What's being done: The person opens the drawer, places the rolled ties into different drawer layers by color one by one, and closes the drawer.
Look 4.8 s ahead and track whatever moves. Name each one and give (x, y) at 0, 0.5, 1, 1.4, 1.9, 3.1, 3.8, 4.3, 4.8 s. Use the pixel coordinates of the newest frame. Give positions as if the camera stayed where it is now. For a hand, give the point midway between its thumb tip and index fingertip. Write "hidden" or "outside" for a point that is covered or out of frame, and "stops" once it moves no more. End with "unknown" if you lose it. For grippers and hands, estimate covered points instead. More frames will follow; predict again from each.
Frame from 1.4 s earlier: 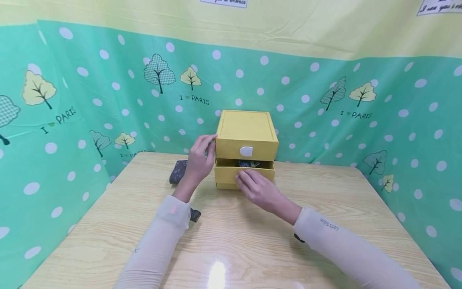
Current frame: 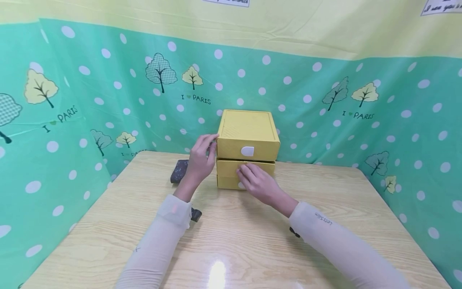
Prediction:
left hand: (214, 138) (214, 139) (214, 138) (214, 138) (214, 138) (214, 139) (214, 139) (214, 139) (217, 147)
right hand: (239, 171) (239, 170) (238, 169) (238, 170) (237, 162) (273, 135) (275, 143) stops

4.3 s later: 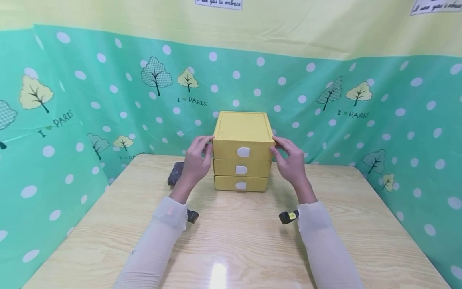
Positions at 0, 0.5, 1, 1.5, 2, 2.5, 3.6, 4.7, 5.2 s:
left hand: (209, 140) (212, 148) (227, 175) (236, 190) (241, 190) (240, 189) (239, 189) (238, 195) (240, 197)

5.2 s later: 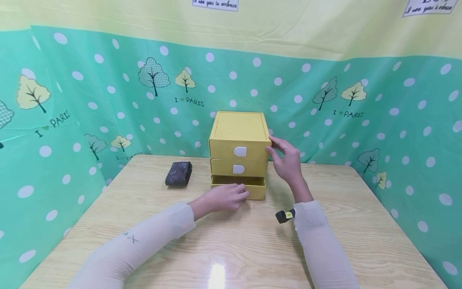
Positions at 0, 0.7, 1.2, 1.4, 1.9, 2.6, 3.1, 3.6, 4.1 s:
yellow drawer with white tab: (238, 189) (238, 190) (238, 192) (238, 192) (238, 194) (238, 196) (238, 197) (238, 199) (238, 201)
left hand: (237, 196) (237, 199) (238, 203) (237, 204) (237, 208) (237, 211) (236, 214) (237, 219) (238, 224)

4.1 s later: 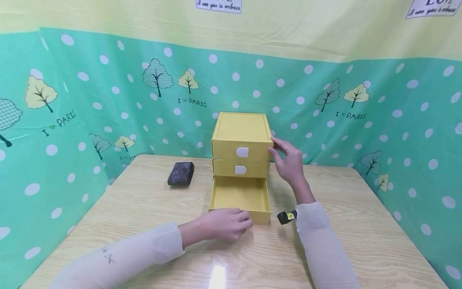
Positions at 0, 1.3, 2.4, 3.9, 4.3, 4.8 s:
dark brown patterned rolled tie: (181, 174) (181, 174) (181, 174) (185, 171) (185, 170) (187, 165)
left hand: (240, 224) (240, 229) (193, 188) (180, 176) (179, 174) (180, 170)

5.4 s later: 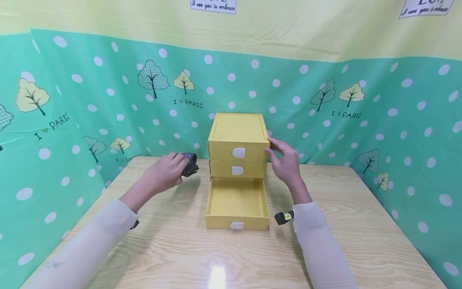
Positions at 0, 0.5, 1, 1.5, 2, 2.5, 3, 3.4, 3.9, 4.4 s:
dark brown patterned rolled tie: (188, 165) (194, 171) (204, 175) (215, 177) (227, 184) (236, 190) (240, 193) stops
left hand: (180, 169) (186, 175) (195, 181) (208, 185) (222, 191) (232, 193) (236, 196) (236, 195) (238, 200) (241, 204)

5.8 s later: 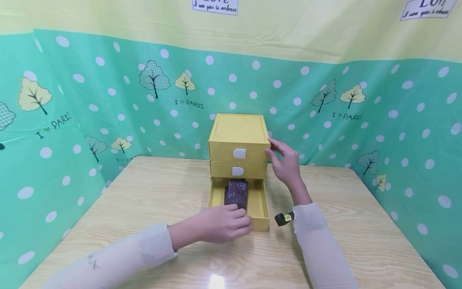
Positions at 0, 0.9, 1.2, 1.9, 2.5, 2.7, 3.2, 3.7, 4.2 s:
left hand: (245, 229) (236, 240) (236, 239) (235, 235) (236, 233) (236, 232) (235, 228) (235, 225) (236, 223)

